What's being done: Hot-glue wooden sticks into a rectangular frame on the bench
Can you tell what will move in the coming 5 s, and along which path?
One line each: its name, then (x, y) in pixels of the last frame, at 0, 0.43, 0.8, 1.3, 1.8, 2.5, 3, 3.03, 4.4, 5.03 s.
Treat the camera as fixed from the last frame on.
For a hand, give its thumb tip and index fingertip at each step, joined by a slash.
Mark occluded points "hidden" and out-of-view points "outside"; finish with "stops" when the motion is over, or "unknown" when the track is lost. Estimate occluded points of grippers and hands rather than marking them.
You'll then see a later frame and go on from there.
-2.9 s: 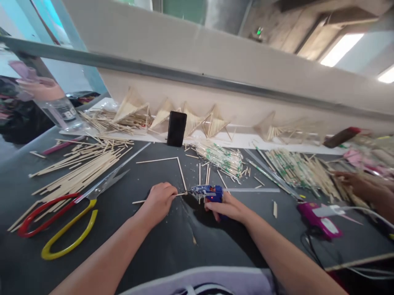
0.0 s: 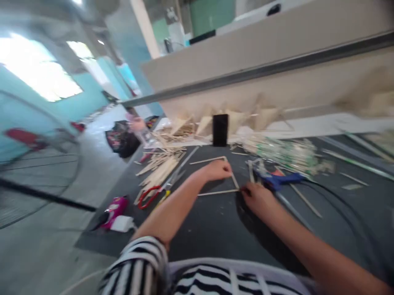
three-sided wooden stick frame: (233, 174) (224, 169) (224, 168) (225, 168) (225, 168) (224, 168) (224, 167) (224, 167) (225, 167) (228, 169)
left hand: (232, 176)/(232, 178) (225, 188)/(224, 188) (225, 187)/(224, 189) (224, 187)/(225, 190) (224, 186)/(225, 191) (224, 187)/(225, 191) (224, 187)/(225, 192) (224, 187)/(225, 192) (224, 188)/(225, 192) (225, 185)/(224, 186)
right hand: (246, 192)/(242, 194) (237, 188)/(233, 189) (236, 188)/(233, 189) (235, 188)/(232, 189) (235, 187)/(232, 189) (235, 187)/(230, 186) (236, 188)/(231, 190) (236, 188)/(231, 190) (237, 189)/(233, 191) (285, 156)/(284, 163)

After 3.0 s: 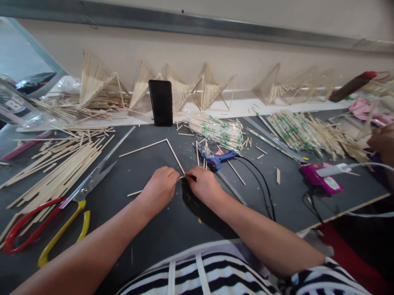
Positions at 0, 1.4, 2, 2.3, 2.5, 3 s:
left hand: (176, 179)/(178, 183) (176, 180)/(178, 184) (178, 177)/(177, 178) (191, 169)/(189, 171) (198, 162)/(193, 163) (191, 162)/(186, 164)
right hand: (189, 177)/(185, 180) (190, 178)/(186, 181) (236, 140)/(234, 147) (243, 138)/(239, 138) (243, 140)/(238, 138) (241, 140)/(234, 137)

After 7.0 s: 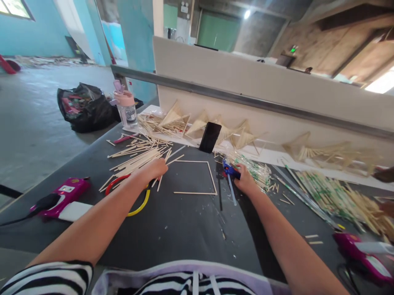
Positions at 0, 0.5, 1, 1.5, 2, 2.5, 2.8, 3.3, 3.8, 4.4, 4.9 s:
three-sided wooden stick frame: (212, 178) (212, 178) (212, 178) (215, 176) (214, 174) (212, 173) (205, 171) (203, 171) (197, 166) (192, 162) (191, 161)
single wooden stick: (175, 160) (175, 160) (182, 155) (188, 152) (197, 156) (195, 158) (190, 161) (189, 164) (188, 161) (184, 157) (180, 154)
small bunch of wooden sticks: hidden (149, 169) hidden hidden hidden hidden hidden (171, 162) stops
right hand: (237, 179)/(235, 166) (237, 180)/(234, 165) (241, 182)/(233, 168) (220, 184)/(215, 184) (216, 192)/(212, 191) (217, 190)/(214, 193) (221, 182)/(215, 181) (218, 184)/(217, 184) (216, 171)/(215, 172) (209, 168)/(207, 166) (214, 168)/(211, 164)

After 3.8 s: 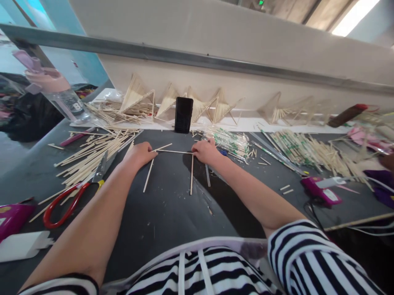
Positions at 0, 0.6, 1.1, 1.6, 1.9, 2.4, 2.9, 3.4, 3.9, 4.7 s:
three-sided wooden stick frame: (174, 152) (168, 149) stops
single wooden stick: (155, 150) (151, 146) (146, 143) (173, 171) (167, 182) (165, 184) (165, 183) (162, 191) stops
left hand: (157, 153)/(151, 152) (153, 148)/(151, 147) (150, 145)/(147, 143) (173, 169)/(169, 173) (166, 182)/(168, 185) (157, 189)/(164, 191) (157, 181)/(160, 182) (159, 164)/(159, 164) (136, 165)/(138, 165) (145, 175)/(147, 177)
right hand: (195, 152)/(194, 154) (188, 151)/(185, 149) (192, 150)/(188, 147) (190, 174)/(188, 162) (187, 187)/(187, 190) (194, 174)/(188, 173) (194, 173)/(188, 172) (192, 175)/(187, 174) (189, 183)/(183, 182) (185, 190)/(183, 190)

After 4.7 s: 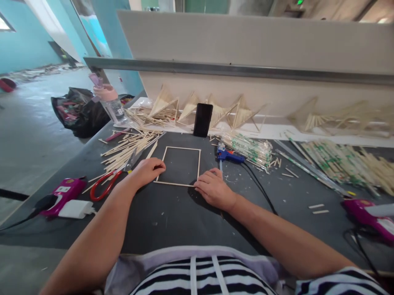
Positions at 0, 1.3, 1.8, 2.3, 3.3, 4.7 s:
left hand: (164, 169)/(166, 171) (176, 182)/(178, 186) (176, 181)/(178, 185) (176, 181)/(177, 185) (156, 172)/(164, 175) (157, 178)/(160, 179)

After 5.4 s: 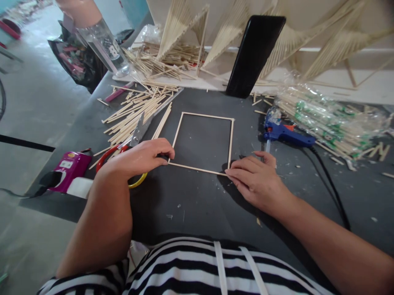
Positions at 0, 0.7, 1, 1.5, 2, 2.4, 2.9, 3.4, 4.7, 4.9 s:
blue hot glue gun: (285, 133) (285, 133) (285, 133) (285, 133) (285, 133) (285, 133) (285, 133) (285, 133) (281, 128) (276, 127)
left hand: (168, 160)/(172, 161) (167, 159)/(171, 159) (167, 158)/(171, 158) (167, 159)/(170, 157) (168, 158)/(170, 158) (168, 160)/(171, 160) (168, 158)/(170, 160) (168, 158)/(169, 160) (198, 166)/(193, 169) (194, 161)/(188, 165)
right hand: (234, 175)/(227, 175) (234, 174)/(227, 176) (235, 174)/(227, 175) (236, 172)/(227, 173) (236, 172)/(230, 175) (235, 173)/(230, 176) (234, 173)/(228, 177) (234, 174)/(228, 176) (300, 139)/(290, 124) (296, 141)/(287, 123)

